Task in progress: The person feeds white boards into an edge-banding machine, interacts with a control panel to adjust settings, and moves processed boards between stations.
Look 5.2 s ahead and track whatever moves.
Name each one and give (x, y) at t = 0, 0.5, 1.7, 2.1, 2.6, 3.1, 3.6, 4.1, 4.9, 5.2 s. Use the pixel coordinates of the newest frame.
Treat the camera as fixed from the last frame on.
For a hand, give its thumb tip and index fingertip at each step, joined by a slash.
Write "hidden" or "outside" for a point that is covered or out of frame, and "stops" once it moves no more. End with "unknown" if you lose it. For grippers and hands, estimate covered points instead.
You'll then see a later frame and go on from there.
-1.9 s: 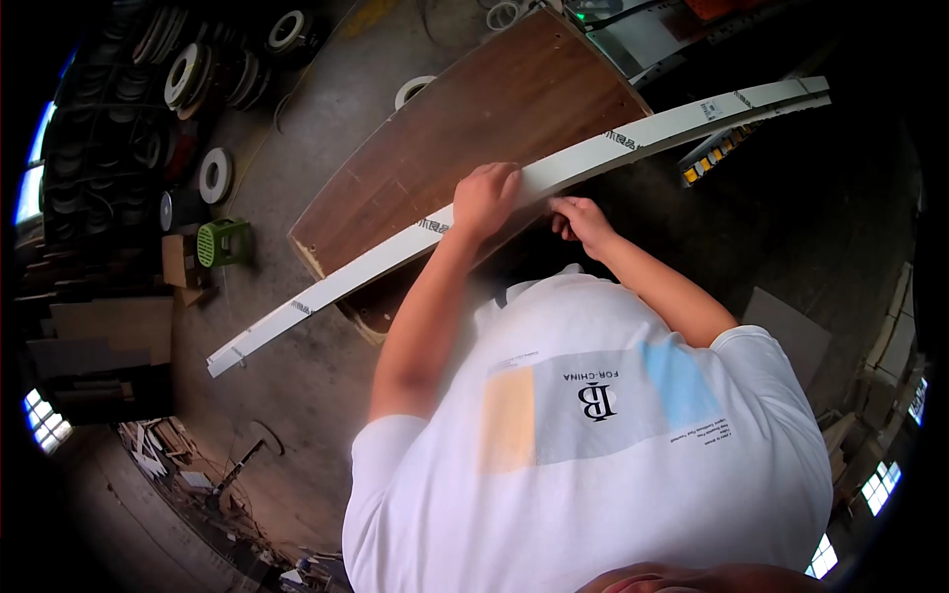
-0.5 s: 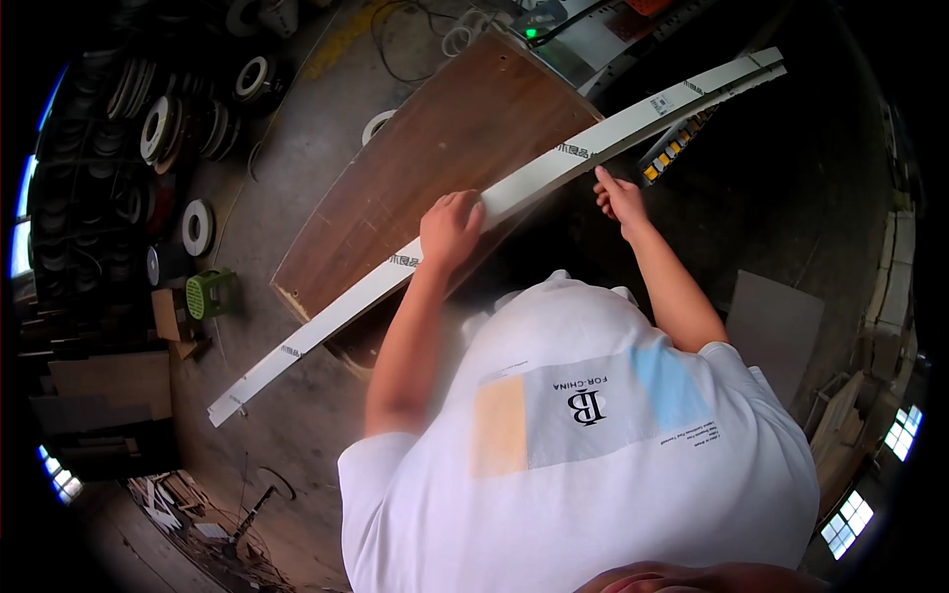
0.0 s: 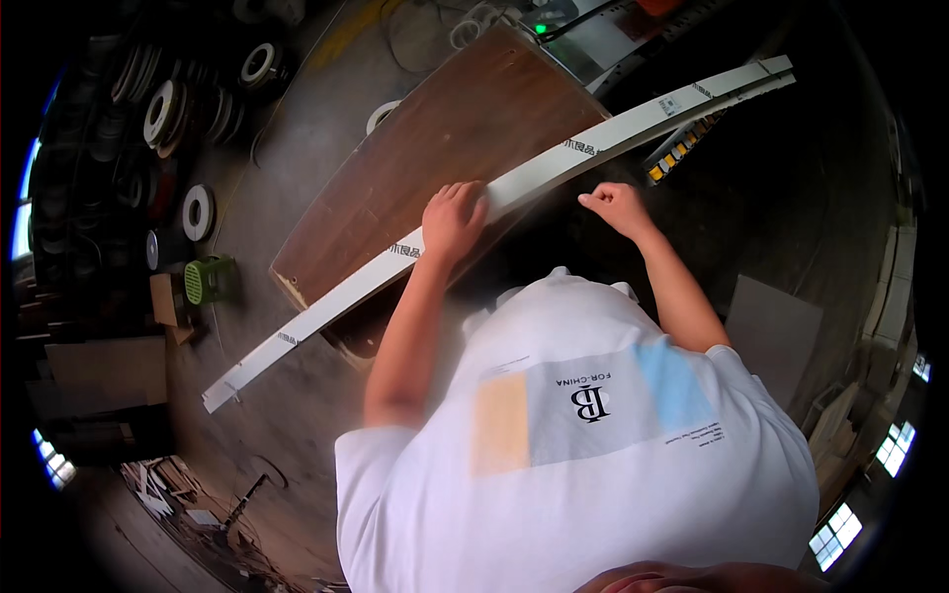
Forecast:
long white board with printed film: (504, 193) (460, 220) (447, 224) (444, 225) (444, 225) (443, 226) (441, 228) stops
left hand: (483, 201)/(479, 185) (479, 249)/(486, 249) (464, 240)/(472, 244) (449, 247)/(459, 253) (428, 261)/(438, 263) (437, 253)/(446, 258) (426, 259)/(438, 262) (391, 284)/(402, 284) (400, 276)/(411, 279) (388, 282)/(399, 284)
right hand: (584, 197)/(597, 202) (543, 189)/(535, 156) (529, 197)/(523, 165) stops

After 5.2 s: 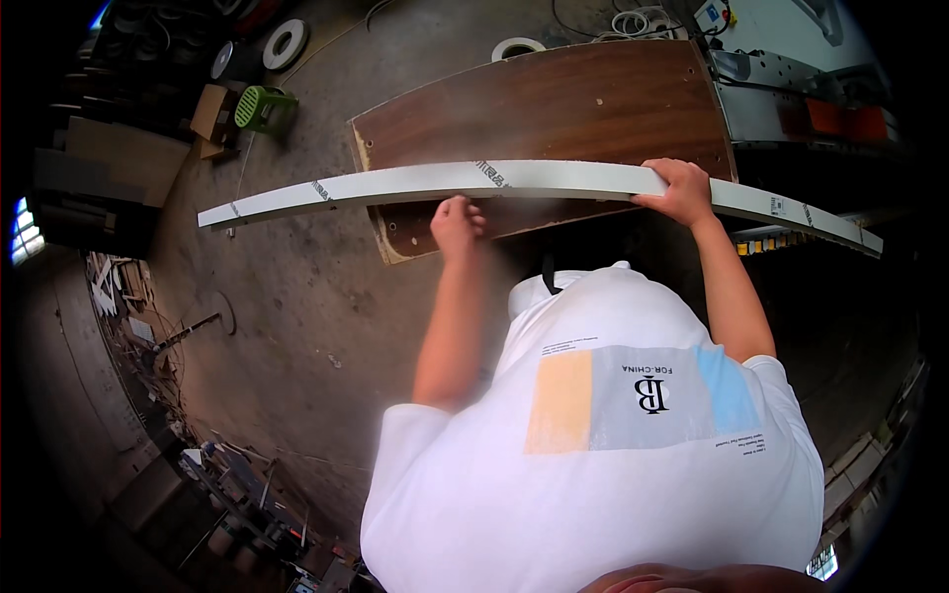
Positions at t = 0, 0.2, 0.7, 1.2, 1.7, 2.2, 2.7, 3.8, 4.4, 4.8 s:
left hand: (462, 195)/(470, 202) (448, 197)/(457, 203) (425, 199)/(435, 205) (406, 204)/(412, 207) (430, 306)/(424, 308) (447, 192)/(451, 202) (416, 202)/(425, 208) (355, 235)/(362, 238) (456, 213)/(458, 221) (478, 202)/(479, 209)

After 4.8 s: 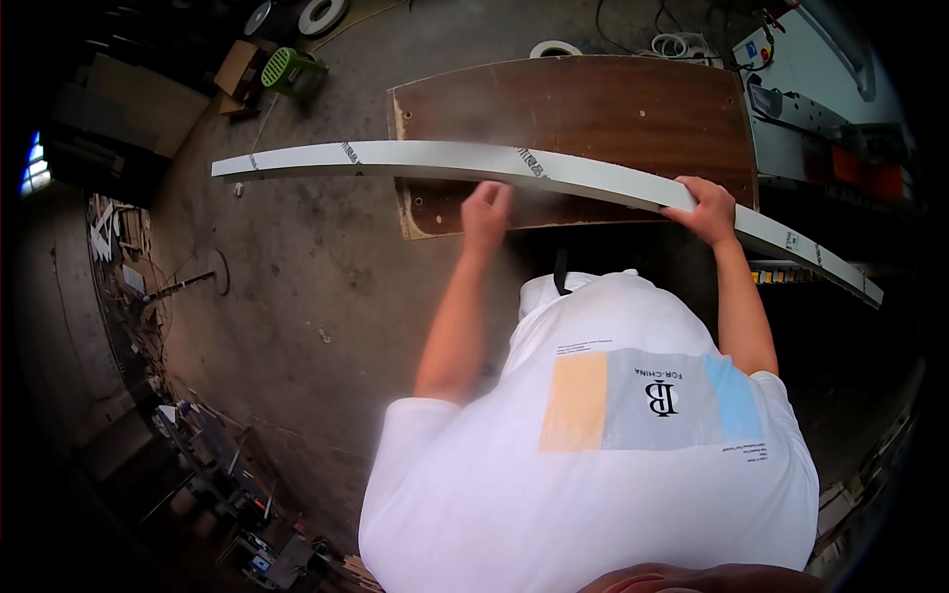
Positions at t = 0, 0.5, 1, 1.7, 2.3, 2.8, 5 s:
long white board with printed film: (556, 168) (593, 173) (644, 198) (657, 188) (667, 195) (721, 203) (549, 188)
air blow gun with black hose: hidden hidden (758, 20) (758, 20) (752, 12) (747, 5) (306, 192)
left hand: (509, 191)/(507, 197) (586, 230)/(595, 189) (548, 191)/(551, 160) (512, 200)/(513, 169) (691, 63)/(684, 53) outside (318, 211)/(284, 201)
right hand: (669, 208)/(680, 184) (665, 217)/(675, 183) (683, 218)/(684, 193) (719, 215)/(720, 197) (712, 213)/(714, 191) (785, 235)/(797, 206) (691, 211)/(684, 180)

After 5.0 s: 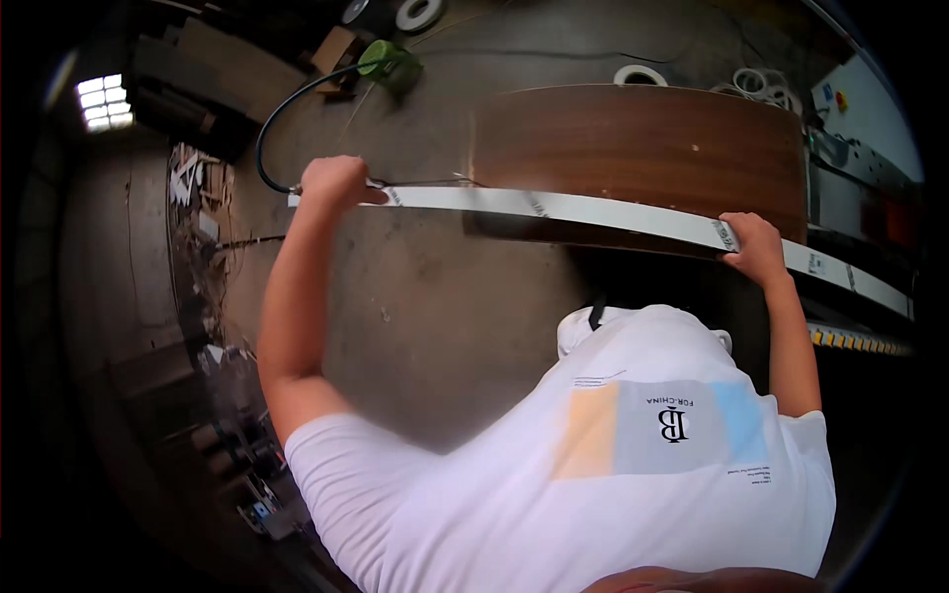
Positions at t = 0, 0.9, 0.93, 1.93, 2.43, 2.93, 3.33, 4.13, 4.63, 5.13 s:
long white board with printed film: (593, 212) (598, 210) (602, 210) (756, 246) stops
air blow gun with black hose: (371, 184) (426, 268) (440, 263) (771, 214) (784, 25) (794, 40) (824, 57) stops
left hand: (380, 202)/(352, 188) (413, 274)/(410, 265) (427, 270)/(427, 260) (755, 201)/(767, 194) (799, 48)/(794, 37) (804, 45)/(796, 43) unknown
right hand: (731, 255)/(728, 222) (702, 242)/(703, 214) (704, 243)/(706, 215) (843, 293)/(854, 269) (820, 295)/(835, 251) (793, 207)/(819, 186) (792, 194)/(823, 175) (795, 197)/(818, 177) stops

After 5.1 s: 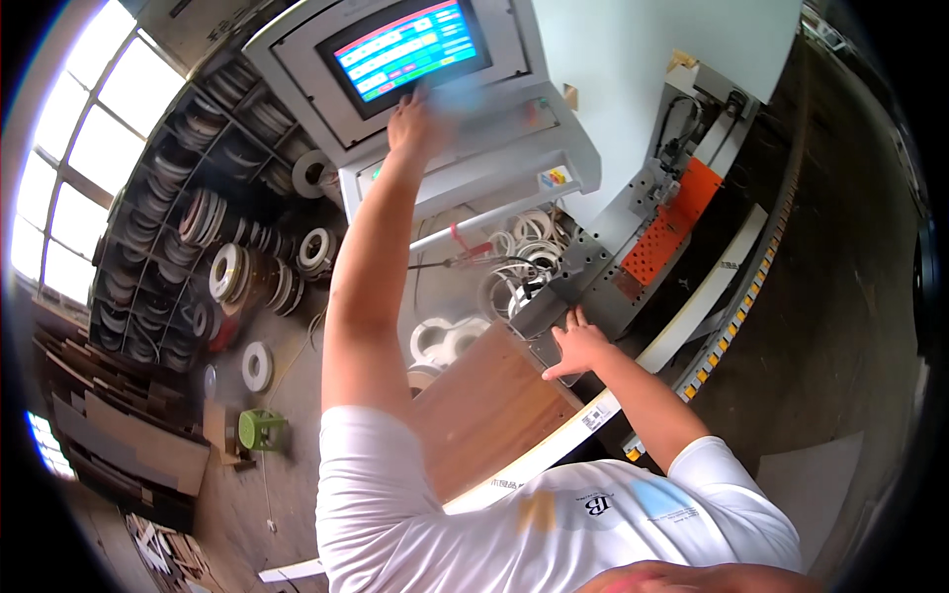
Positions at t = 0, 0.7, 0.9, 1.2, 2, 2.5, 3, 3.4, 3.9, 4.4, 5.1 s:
long white board with printed film: (543, 455) (543, 455) (543, 455) (543, 455) (543, 455) (543, 455) (543, 455) (543, 455) (543, 455) (539, 455) (511, 476)
left hand: (448, 118)/(438, 91) (449, 112)/(440, 86) (446, 117)/(439, 92) (445, 113)/(439, 91) (525, 208)/(531, 191) (516, 304)/(514, 284) (540, 302)/(535, 287) (540, 304)/(535, 288) (469, 413)/(463, 405) (456, 511)/(447, 497) (465, 502)/(455, 488)
right hand: (550, 376)/(563, 327) (547, 378)/(558, 328) (547, 378)/(558, 328) (548, 377)/(560, 326) (548, 378)/(558, 329) (560, 383)/(567, 330) (559, 382)/(562, 325) (558, 381)/(564, 326) (552, 377)/(558, 330) (611, 399)/(601, 390) (580, 434)/(566, 403)

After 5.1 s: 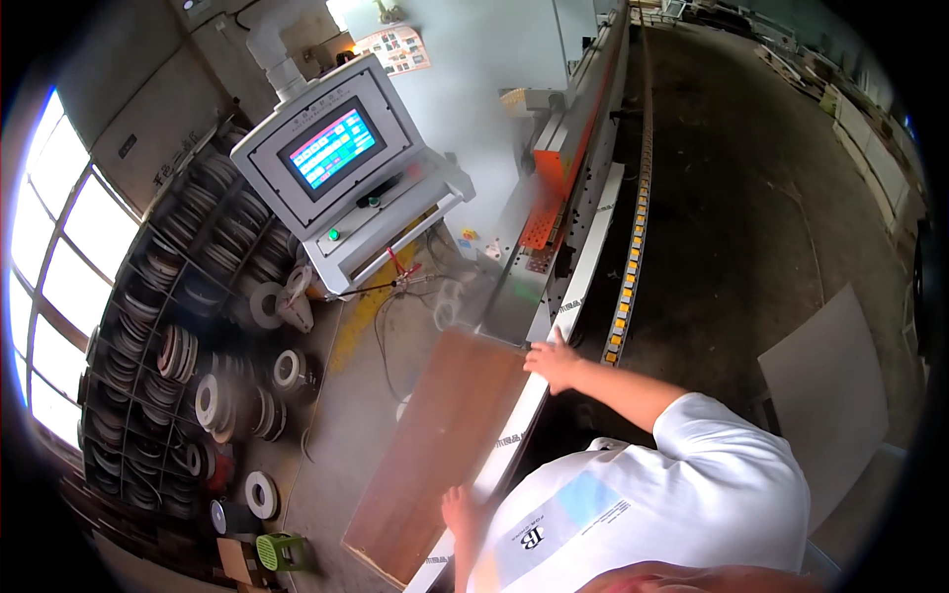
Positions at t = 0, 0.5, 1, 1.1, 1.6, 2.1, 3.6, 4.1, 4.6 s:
long white board with printed film: (509, 440) (511, 435) (510, 435) (511, 436) (519, 425) (480, 428) (453, 403) (444, 417) (436, 435)
left hand: (484, 496)/(469, 486) (496, 490)/(474, 481) (494, 492)/(472, 486) (494, 492)/(472, 487) (503, 483)/(479, 469) (436, 535)/(417, 521) (445, 453)/(427, 439) (461, 460)/(439, 445) (446, 494)/(426, 484)
right hand: (555, 389)/(529, 368) (543, 407)/(527, 389) (534, 389)/(528, 388) (534, 390)/(529, 389) (541, 399)/(527, 366) (537, 324)/(549, 304) (508, 298)/(523, 310) (478, 366)/(490, 376) (497, 316)/(509, 327)

